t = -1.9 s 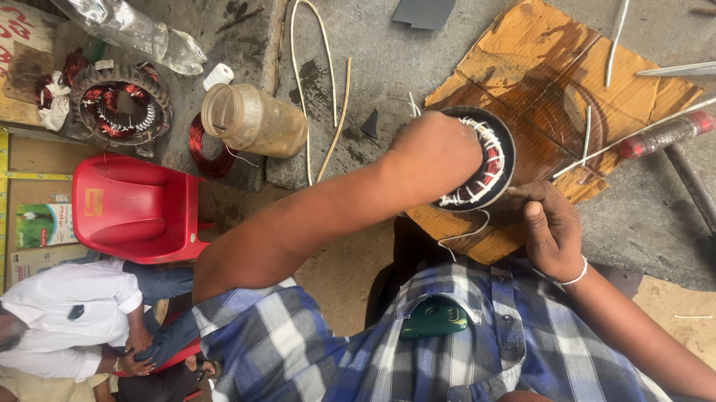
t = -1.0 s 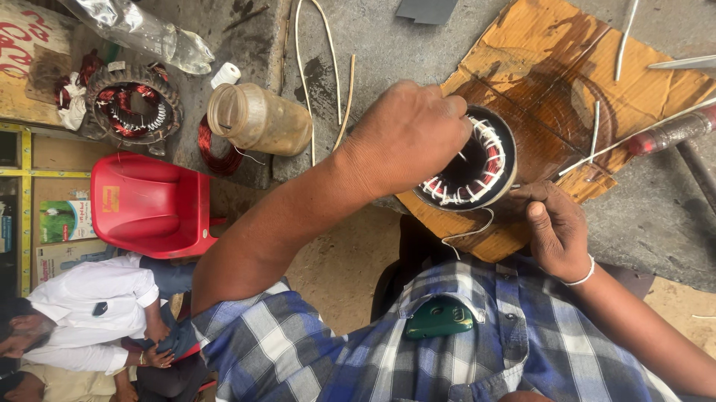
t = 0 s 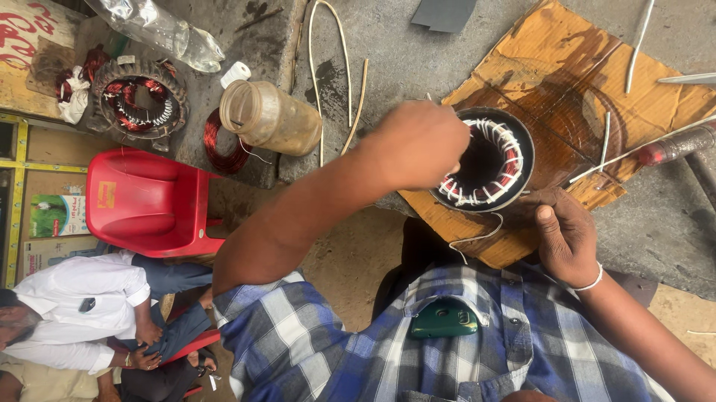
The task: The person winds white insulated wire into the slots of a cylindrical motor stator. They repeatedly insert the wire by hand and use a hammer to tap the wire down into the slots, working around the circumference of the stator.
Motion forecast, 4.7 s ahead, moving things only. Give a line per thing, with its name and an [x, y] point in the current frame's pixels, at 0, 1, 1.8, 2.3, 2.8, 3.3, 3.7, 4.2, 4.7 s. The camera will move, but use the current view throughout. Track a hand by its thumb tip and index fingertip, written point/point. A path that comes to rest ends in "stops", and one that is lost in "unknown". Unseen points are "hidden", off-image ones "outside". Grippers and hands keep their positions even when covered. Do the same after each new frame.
cylindrical motor stator: [481, 160] [483, 158] [498, 158] [495, 171] [513, 170] [514, 167] [504, 168] stops
stained brown cardboard sheet: [554, 128] [554, 128] [541, 138] [489, 142] [482, 146] stops
left hand: [447, 168]/[434, 156] [333, 110]/[352, 122] [431, 80]/[494, 69] [418, 181]/[428, 154] [436, 175]/[440, 171] [480, 199]/[487, 197] [478, 197]/[487, 195] [488, 189]/[498, 176] [468, 204]/[482, 197]
right hand: [539, 208]/[524, 201] [642, 267]/[603, 243] [551, 168]/[548, 113] [597, 151]/[553, 103] [594, 165]/[565, 141] [589, 164]/[564, 146] [549, 194]/[559, 187] [483, 202]/[509, 182] [491, 248]/[505, 222]

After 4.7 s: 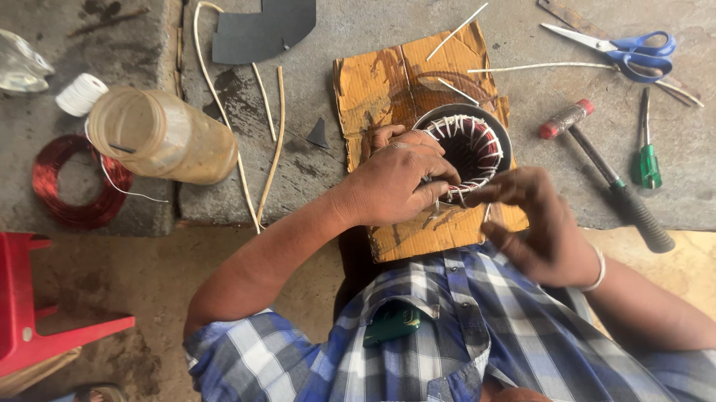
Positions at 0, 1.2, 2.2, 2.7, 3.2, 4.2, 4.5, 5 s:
cylindrical motor stator: [462, 153] [456, 155] [445, 153] [443, 157] [459, 154] stops
red-tipped mallet hammer: [601, 164] [601, 164] [601, 164] [601, 164] [601, 164] [534, 181] [538, 185] [531, 195]
left hand: [448, 192]/[455, 184] [443, 210]/[460, 196] [460, 170]/[461, 158] [455, 169]/[457, 167] [453, 160]/[460, 168] [462, 163]/[490, 91] [472, 161]/[496, 88] [457, 149]/[497, 95]
right hand: [486, 226]/[501, 196] [451, 187]/[439, 151] [490, 187]/[516, 175] outside [616, 159]/[653, 137] [561, 225]/[541, 174] [557, 222]/[533, 179] [554, 221]/[529, 187]

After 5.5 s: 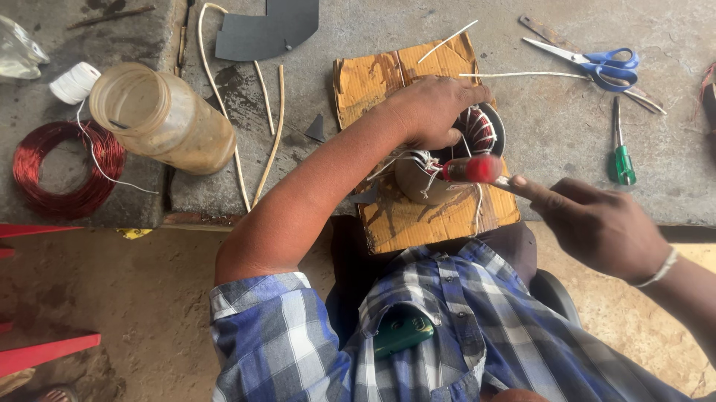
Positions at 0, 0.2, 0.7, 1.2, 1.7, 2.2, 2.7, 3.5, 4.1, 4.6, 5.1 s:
cylindrical motor stator: [450, 153] [451, 153] [450, 153] [452, 153] [451, 153] [451, 151] [452, 151] [455, 158] [454, 157] [456, 160] [461, 182]
red-tipped mallet hammer: [512, 185] [513, 184] [515, 178] [538, 179] [510, 180] [547, 155] [512, 155] [504, 147] [501, 177] [496, 163] [505, 209]
thin white lacing cord: [465, 146] [465, 145] [463, 142] [464, 143] [462, 143] [468, 152] [464, 189] [471, 196] [471, 195] [476, 198] [484, 221]
left hand: [452, 137]/[488, 92] [450, 134]/[488, 90] [447, 126]/[489, 89] [447, 131]/[486, 92] [445, 129]/[485, 95] [458, 133]/[495, 84] [471, 200]/[465, 201] [481, 203]/[475, 204] [482, 204]/[476, 207] [483, 207]/[476, 209] [491, 227]/[482, 224]
right hand: [547, 212]/[519, 181] [545, 214]/[520, 182] [531, 205]/[510, 176] [548, 212]/[536, 176] [536, 212]/[517, 177] [560, 189]/[552, 155] [544, 205]/[533, 160] [549, 202]/[521, 168] [547, 202]/[525, 168] [547, 207]/[506, 160] [591, 241]/[534, 212]

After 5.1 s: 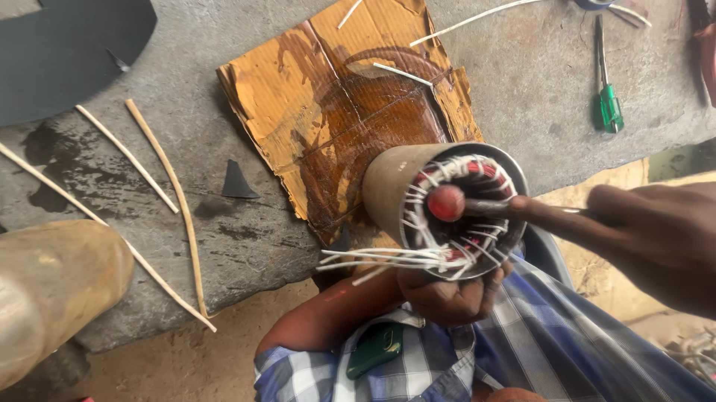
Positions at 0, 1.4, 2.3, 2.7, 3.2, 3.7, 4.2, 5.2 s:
cylindrical motor stator: [450, 207] [446, 193] [449, 188] [454, 182] [451, 179] [459, 185] [457, 186] [443, 174]
red-tipped mallet hammer: [498, 208] [574, 144] [550, 154] stops
thin white lacing cord: [492, 259] [469, 245] hidden hidden hidden hidden hidden [459, 184]
left hand: [502, 262]/[493, 268] [482, 257]/[485, 260] [511, 270]/[487, 274] [452, 211]/[446, 216] [483, 224]/[472, 216] [455, 200]/[442, 203] [483, 209]/[498, 196] [417, 154]/[424, 88]
right hand: [597, 231]/[531, 207] [577, 187]/[583, 155] [492, 230]/[495, 226] [494, 251]/[499, 256] [488, 243]/[500, 240] [501, 287]/[478, 237] [502, 297]/[524, 242] [548, 182]/[595, 142]

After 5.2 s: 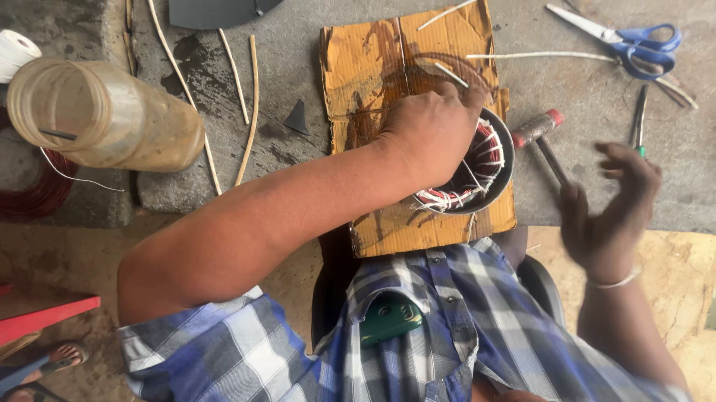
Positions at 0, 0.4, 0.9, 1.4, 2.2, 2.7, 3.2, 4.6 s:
cylindrical motor stator: [461, 162] [459, 153] [460, 152] [459, 154] [454, 158] [463, 178] [464, 176] [463, 163]
red-tipped mallet hammer: [559, 176] [574, 176] [518, 220] [514, 223] [558, 180] [590, 165] [525, 201] [573, 164]
thin white lacing cord: [472, 175] [472, 161] [474, 154] [475, 154] [480, 210] [488, 226] [489, 225] [463, 209]
left hand: [444, 137]/[466, 85] [447, 123]/[471, 86] [450, 114]/[482, 76] [458, 106]/[481, 77] [489, 235]/[491, 228] [487, 239]/[484, 240] [492, 237]/[487, 230] [478, 204]/[476, 199]
right hand: [548, 188]/[595, 157] [568, 197]/[575, 176] [528, 245]/[529, 215] [528, 246]/[523, 212] [578, 222]/[562, 173] [591, 223]/[531, 189] [600, 239]/[532, 204] [484, 191]/[499, 139]

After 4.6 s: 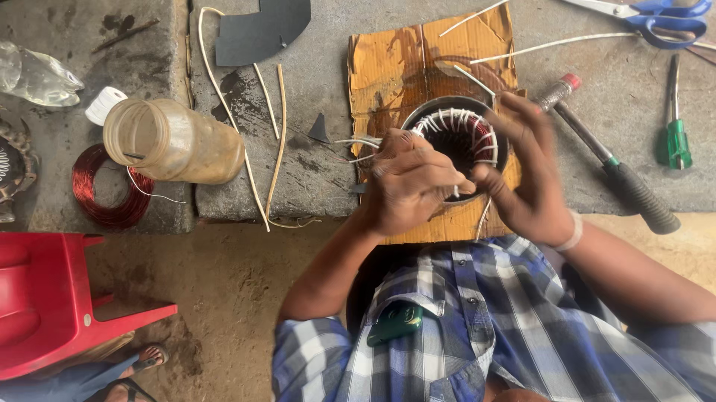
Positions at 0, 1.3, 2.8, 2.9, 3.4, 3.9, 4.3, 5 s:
cylindrical motor stator: [453, 148] [466, 151] [463, 144] [464, 144] [465, 148] [467, 149] [468, 150] [466, 162]
red-tipped mallet hammer: [599, 147] [599, 147] [599, 147] [599, 147] [591, 138] [571, 196] [556, 200] [544, 169]
thin white lacing cord: [455, 191] hidden [470, 175] [472, 172] [471, 166] [474, 167] [473, 161] [494, 207]
left hand: [471, 186]/[464, 179] [462, 164]/[463, 180] [461, 153]/[478, 89] [456, 146]/[477, 85] [442, 132]/[454, 81] [447, 127]/[460, 81] [443, 126]/[462, 73] [502, 215]/[500, 229]
right hand: [480, 174]/[487, 123] [489, 206]/[487, 206] [457, 245]/[476, 208] [458, 244]/[474, 208] [576, 157]/[612, 114] [577, 221]/[566, 192] [578, 226]/[553, 198] [583, 194]/[546, 168]

